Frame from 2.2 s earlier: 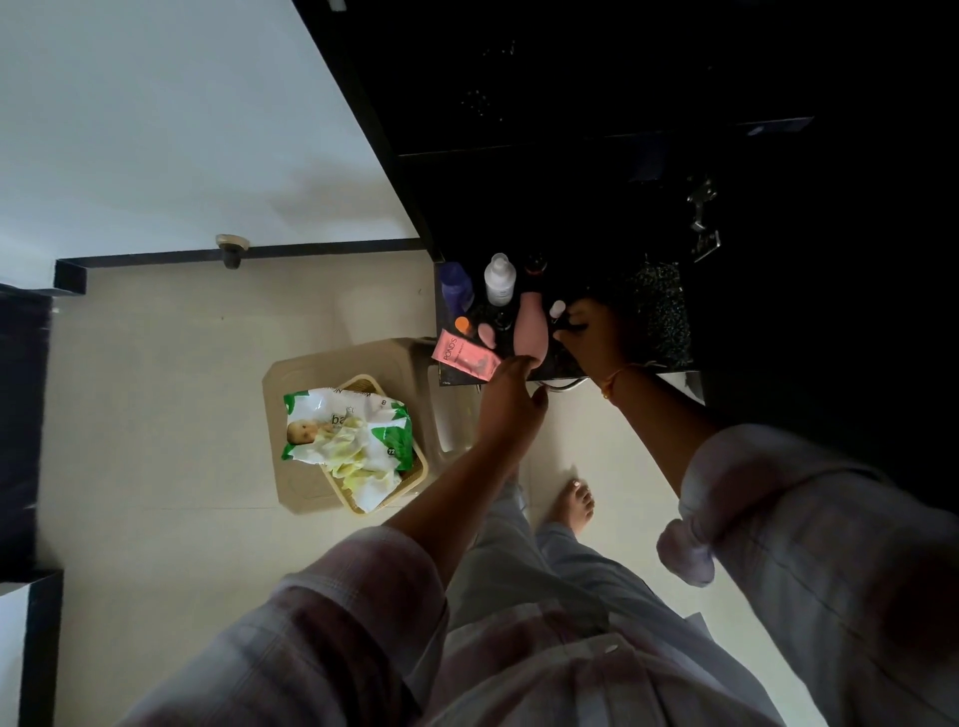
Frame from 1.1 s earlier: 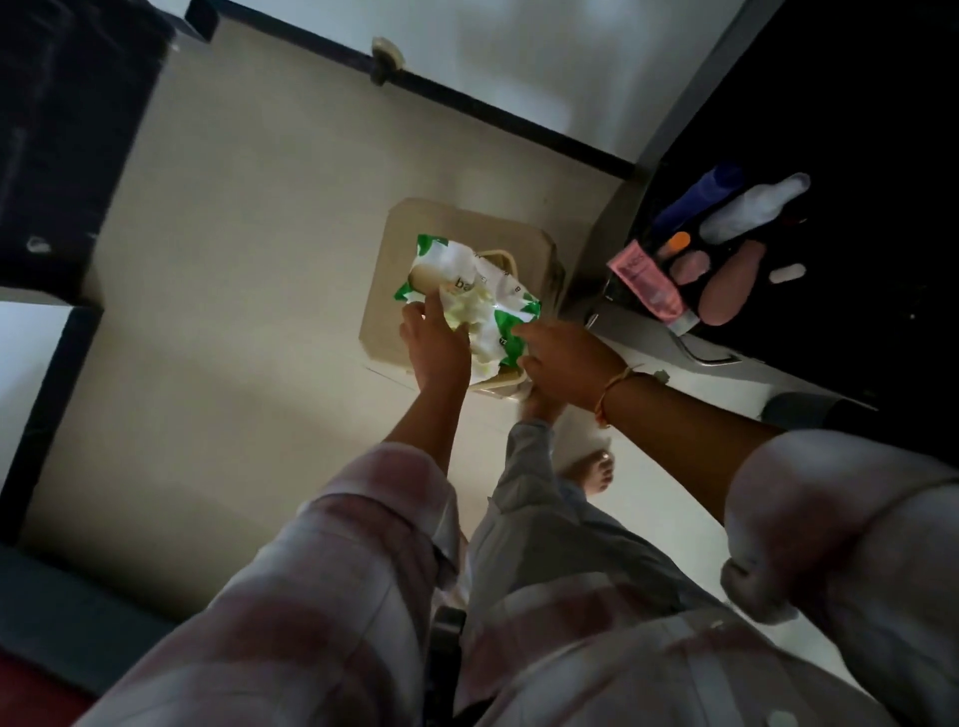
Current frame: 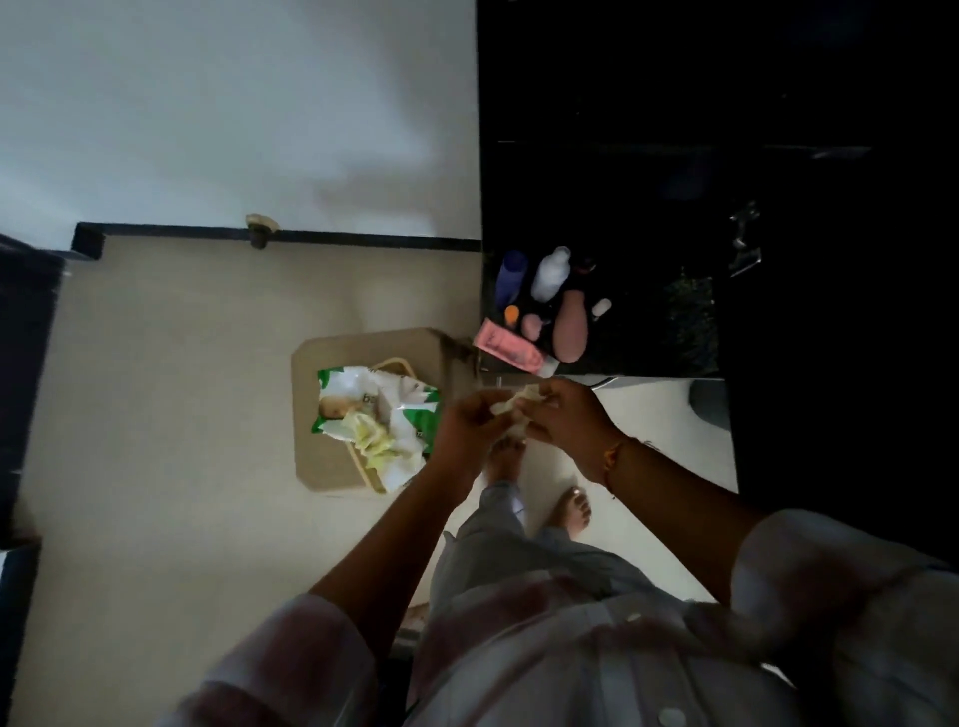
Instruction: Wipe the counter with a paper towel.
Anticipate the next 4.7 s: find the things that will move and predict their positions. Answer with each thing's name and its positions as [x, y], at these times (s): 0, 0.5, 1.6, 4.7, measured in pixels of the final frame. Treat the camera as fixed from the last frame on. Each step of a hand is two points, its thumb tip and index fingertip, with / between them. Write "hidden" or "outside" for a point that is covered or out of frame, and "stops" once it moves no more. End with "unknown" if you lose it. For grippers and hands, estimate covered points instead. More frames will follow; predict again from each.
crumpled pale yellow wipe: [518, 405] [680, 354] [697, 268] [677, 323]
left hand: [515, 418]/[513, 403] [638, 409]/[635, 368] [629, 375]/[630, 353] [636, 377]/[638, 345]
right hand: [517, 405]/[520, 395] [683, 381]/[678, 356] [689, 298]/[692, 275] [662, 346]/[655, 335]

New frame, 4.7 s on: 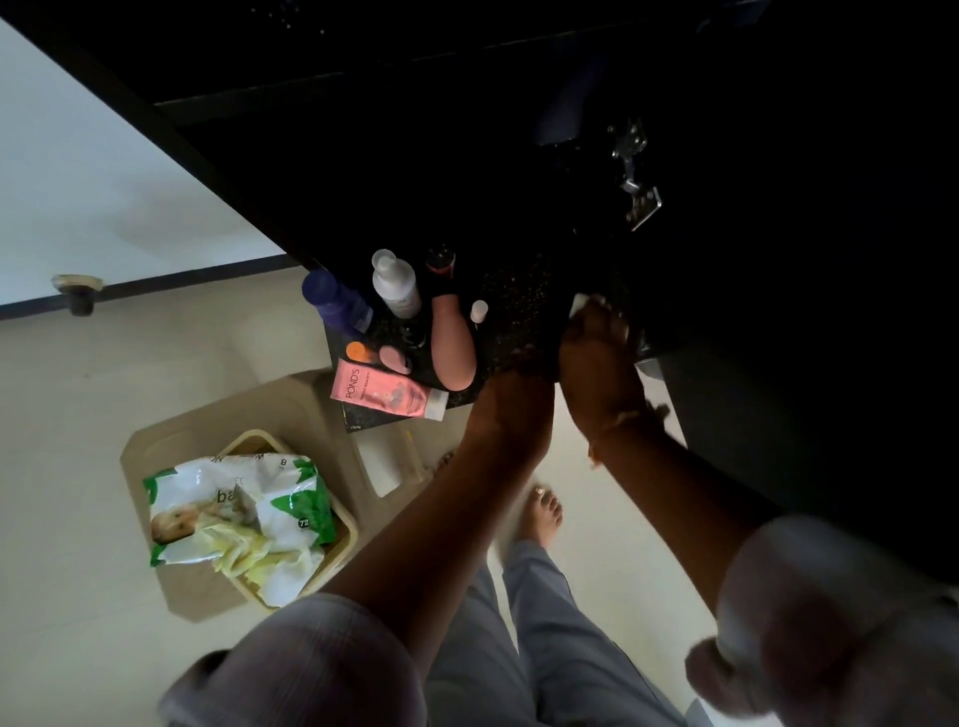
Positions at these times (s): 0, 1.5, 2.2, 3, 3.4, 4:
crumpled pale yellow wipe: [584, 304] [560, 233] [530, 322] [599, 313] [622, 407] [492, 394]
left hand: [549, 389]/[542, 346] [523, 445]/[514, 387] [501, 485]/[493, 432] [559, 491]/[495, 422] [555, 479]/[494, 419] [523, 471]/[468, 409]
right hand: [571, 342]/[561, 325] [580, 240]/[569, 234] [531, 327]/[522, 328] [620, 332]/[611, 317] [660, 466]/[639, 446] [511, 401]/[502, 397]

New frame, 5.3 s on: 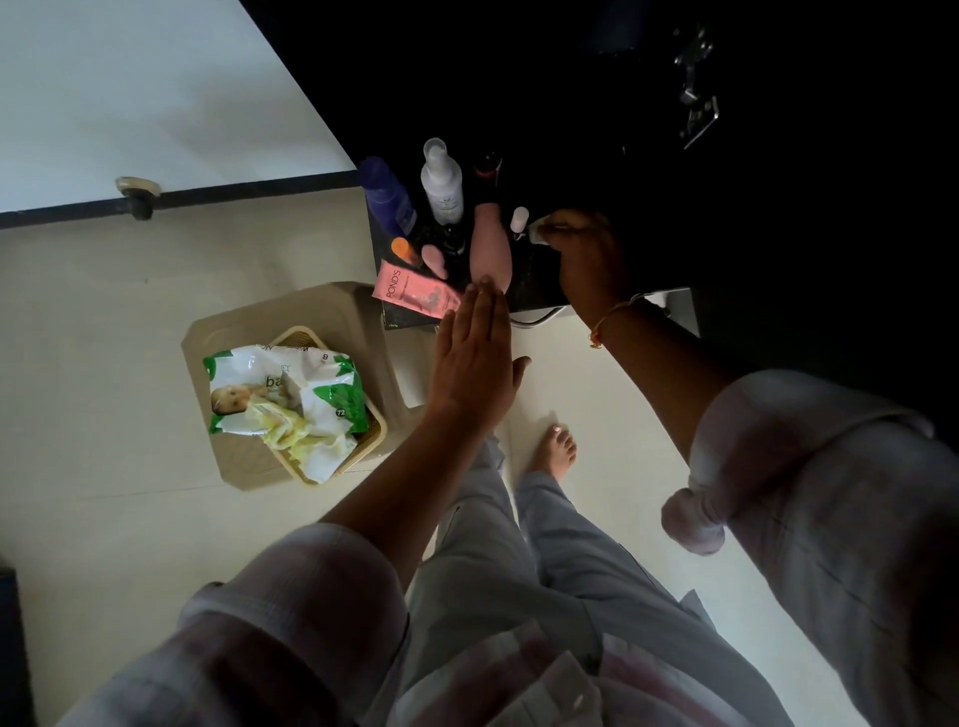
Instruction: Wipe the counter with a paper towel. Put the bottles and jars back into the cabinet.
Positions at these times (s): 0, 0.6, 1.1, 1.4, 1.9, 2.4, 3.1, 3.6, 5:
crumpled pale yellow wipe: [539, 231] [525, 309] [464, 364] [341, 384] [277, 363] [276, 374] stops
tall pink bottle: [490, 247] [490, 247] [490, 247] [490, 247] [490, 247] [490, 247] [490, 247] [491, 236] [632, 181]
white-capped nail polish: [518, 223] [518, 223] [518, 223] [518, 223] [518, 223] [518, 223] [518, 223] [519, 222] [672, 203]
left hand: [524, 357]/[490, 290] [517, 357]/[496, 288] [463, 388]/[451, 349] [350, 388]/[346, 379] [267, 380]/[266, 359] [260, 387]/[250, 341] [498, 286]/[483, 268] [508, 269]/[477, 254] [627, 200]/[611, 205]
right hand: [540, 230]/[537, 232] [532, 317]/[522, 308] [451, 369]/[453, 359] [352, 386]/[358, 364] [346, 391]/[348, 379] [359, 366]/[359, 351] [518, 249]/[543, 206] [509, 216]/[517, 230] [683, 209]/[678, 201]

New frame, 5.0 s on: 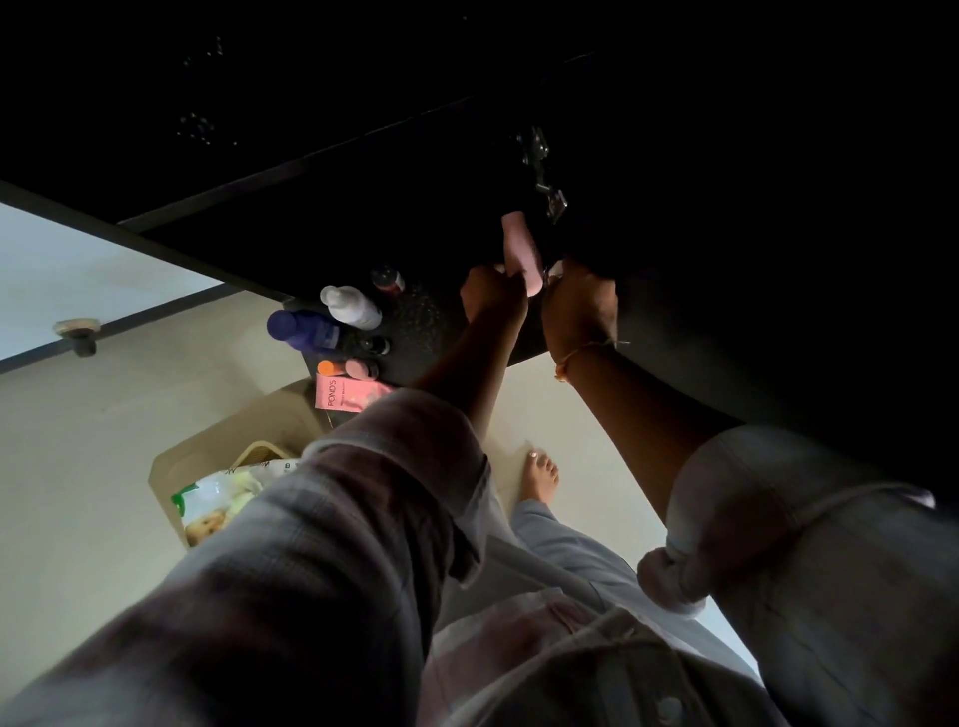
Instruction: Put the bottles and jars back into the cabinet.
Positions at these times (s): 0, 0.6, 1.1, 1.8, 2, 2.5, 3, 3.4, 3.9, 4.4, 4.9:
white bottle: [351, 306] [351, 306] [366, 298] [388, 286] [444, 260] [498, 237] [504, 232] stops
dark bottle with red label: [388, 282] [388, 282] [390, 277] [451, 280] [497, 294] [548, 299] [561, 292] stops
left hand: [519, 273]/[509, 276] [510, 308]/[499, 293] [360, 304]/[326, 252] [371, 268]/[370, 251] [428, 243]/[432, 233] [499, 207]/[498, 189] [515, 198]/[508, 187] [511, 223]/[499, 203] [476, 356]/[472, 332] [297, 379]/[256, 335] [298, 339]/[282, 297]
right hand: [562, 278]/[559, 269] [531, 303]/[544, 273] [390, 286]/[373, 240] [435, 287]/[452, 256] [478, 299]/[498, 278] [543, 296]/[560, 282] [556, 294]/[580, 280] [556, 304]/[580, 289] [520, 350]/[537, 338] [392, 377]/[395, 341] [374, 355]/[361, 328]

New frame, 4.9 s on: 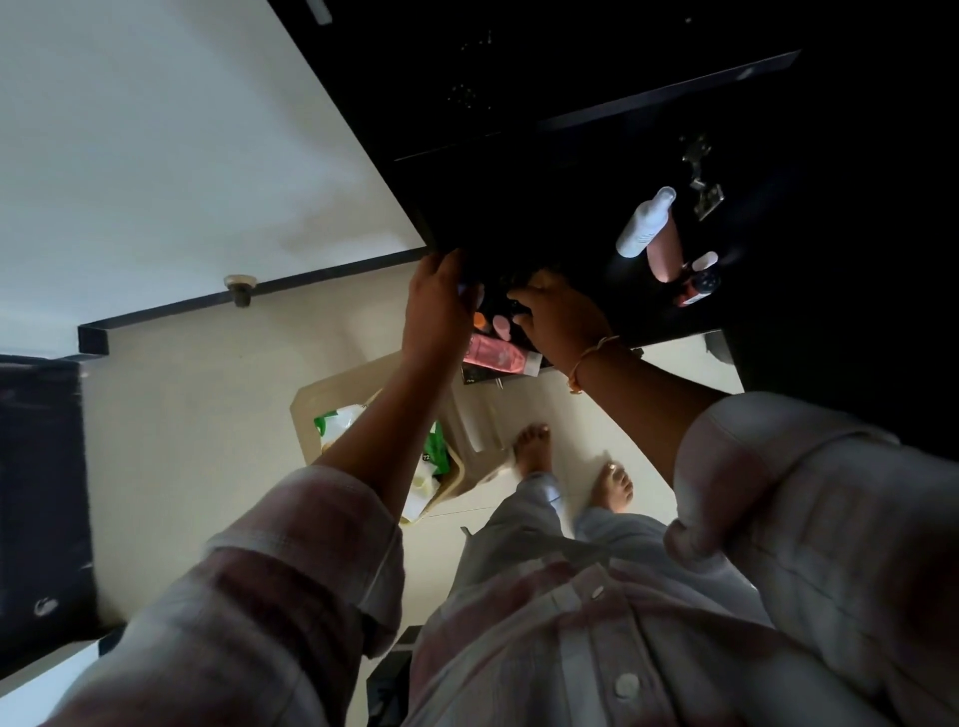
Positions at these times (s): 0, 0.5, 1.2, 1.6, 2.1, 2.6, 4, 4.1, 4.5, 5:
blue bottle: [468, 289] [491, 275] [633, 258] [644, 252] stops
small black bottle: [515, 307] [530, 300] [663, 300] stops
small orange-capped tube: [479, 321] [479, 321] [479, 321] [479, 321] [479, 321] [479, 321] [569, 261] [590, 259] [613, 254] [616, 258]
small pink container: [501, 327] [501, 327] [501, 327] [501, 327] [501, 327] [501, 327] [628, 314] [641, 315] [637, 309] [639, 306]
left hand: [475, 283]/[469, 247] [500, 264]/[496, 228] [648, 252]/[650, 220] [656, 250]/[662, 212] [665, 257]/[651, 214] [485, 294]/[487, 271] [569, 270]/[568, 253] [594, 269]/[592, 253] [612, 258]/[603, 252] [610, 264]/[603, 258]
right hand: [523, 312]/[513, 289] [534, 293]/[535, 281] [669, 298]/[670, 284] [669, 296]/[671, 289] [666, 300]/[674, 280] [570, 319]/[575, 304] [627, 319]/[630, 317] [644, 317]/[646, 314] [644, 313]/[646, 315] [643, 303]/[646, 306]

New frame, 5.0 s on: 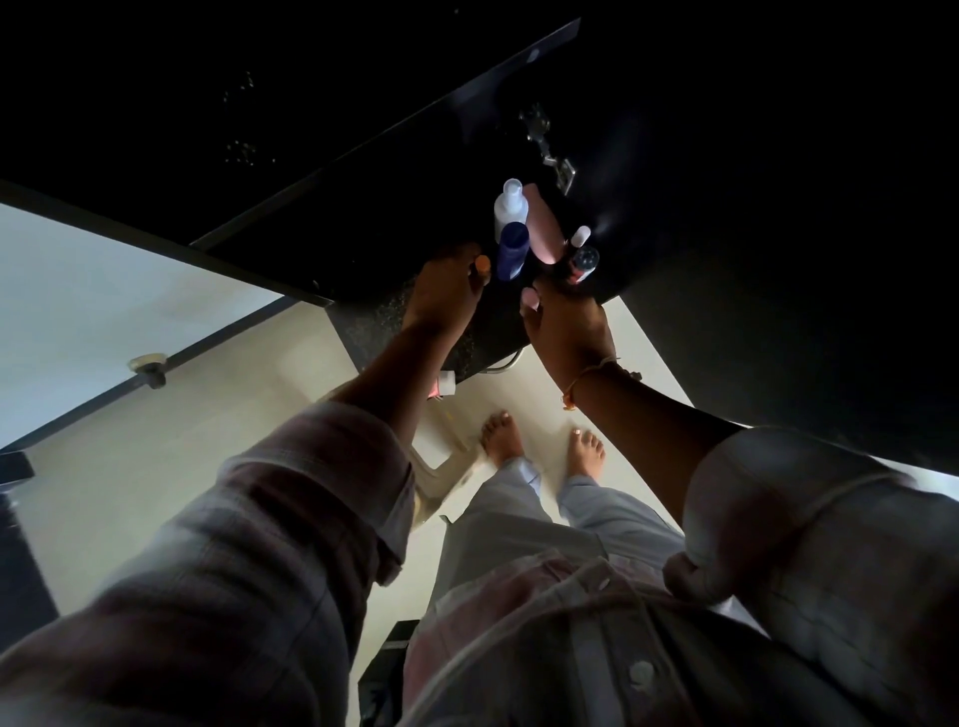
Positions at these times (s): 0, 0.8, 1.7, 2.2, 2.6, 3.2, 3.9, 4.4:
small orange-capped tube: [481, 267] [476, 243] stops
pink Pond's tube: [442, 384] [405, 383] [472, 322] [485, 300] [486, 296] stops
left hand: [488, 266]/[481, 260] [377, 388]/[368, 377] [437, 308]/[440, 297] [455, 278]/[463, 277] [452, 278]/[467, 261] [448, 266]/[456, 245] [391, 431]/[400, 436] [333, 513]/[320, 495]
right hand: [528, 300]/[533, 300] [450, 380]/[458, 379] [504, 346]/[512, 349] [508, 343]/[508, 349] unknown

